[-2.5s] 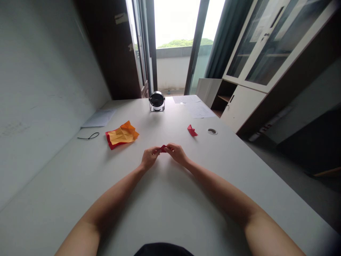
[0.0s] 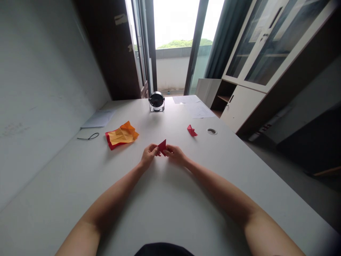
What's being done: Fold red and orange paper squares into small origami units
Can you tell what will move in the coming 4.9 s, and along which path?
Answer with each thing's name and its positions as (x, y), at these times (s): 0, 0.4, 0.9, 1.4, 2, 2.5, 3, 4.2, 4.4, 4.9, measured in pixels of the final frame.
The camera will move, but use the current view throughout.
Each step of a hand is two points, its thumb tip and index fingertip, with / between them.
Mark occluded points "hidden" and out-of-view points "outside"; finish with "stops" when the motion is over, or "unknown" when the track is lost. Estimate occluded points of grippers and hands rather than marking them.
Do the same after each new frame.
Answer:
right hand: (164, 151)/(165, 154) (164, 151)/(168, 154) (165, 149)/(166, 154) (166, 148)/(166, 152) (166, 147)/(165, 151) (167, 148)/(164, 148) (166, 148)/(163, 144) (165, 149)/(164, 151) stops

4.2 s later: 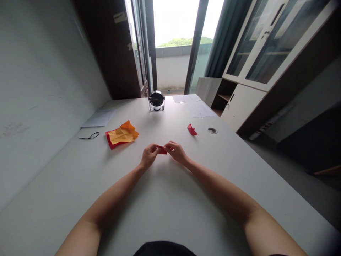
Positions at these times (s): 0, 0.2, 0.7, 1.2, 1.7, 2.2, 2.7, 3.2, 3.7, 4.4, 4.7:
red folded paper boat: (163, 150) (161, 150) (163, 152) (163, 153) (161, 151) (158, 147) (160, 148) (160, 149) (161, 149) (159, 148) (168, 139)
left hand: (160, 149)/(160, 149) (160, 149)/(161, 149) (161, 149)/(161, 150) (160, 151)/(161, 152) (155, 147)/(156, 147) (149, 144)/(149, 144) (154, 146)/(155, 146) (161, 150)/(161, 153) (157, 146)/(159, 151) (152, 143)/(152, 150) (149, 143)/(152, 147)
right hand: (165, 148)/(165, 150) (165, 149)/(163, 150) (165, 150)/(165, 152) (165, 150)/(165, 152) (168, 149)/(167, 149) (169, 151)/(167, 150) (163, 152)/(164, 150) (162, 153)/(164, 155) (162, 155)/(164, 156) (167, 150)/(168, 152) (176, 141)/(176, 144)

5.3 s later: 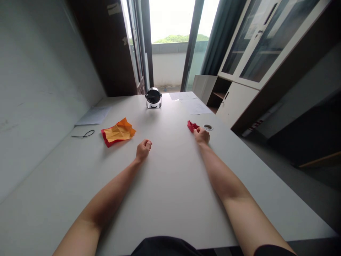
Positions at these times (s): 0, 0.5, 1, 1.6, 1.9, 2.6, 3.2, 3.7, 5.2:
orange paper square: (119, 131) (119, 131) (120, 131) (152, 136) (155, 144) (156, 145) (157, 142) (157, 141) (158, 139)
left hand: (150, 142)/(151, 146) (146, 140)/(148, 143) (122, 140)/(123, 135) (152, 147)/(154, 146) (155, 146)/(155, 147) unknown
right hand: (195, 130)/(196, 132) (200, 128)/(200, 128) (193, 128)/(193, 129) (182, 131)/(180, 131) (163, 140)/(160, 139) (159, 145)/(159, 137) (162, 140)/(163, 133) (163, 140)/(162, 132) (166, 137)/(163, 133)

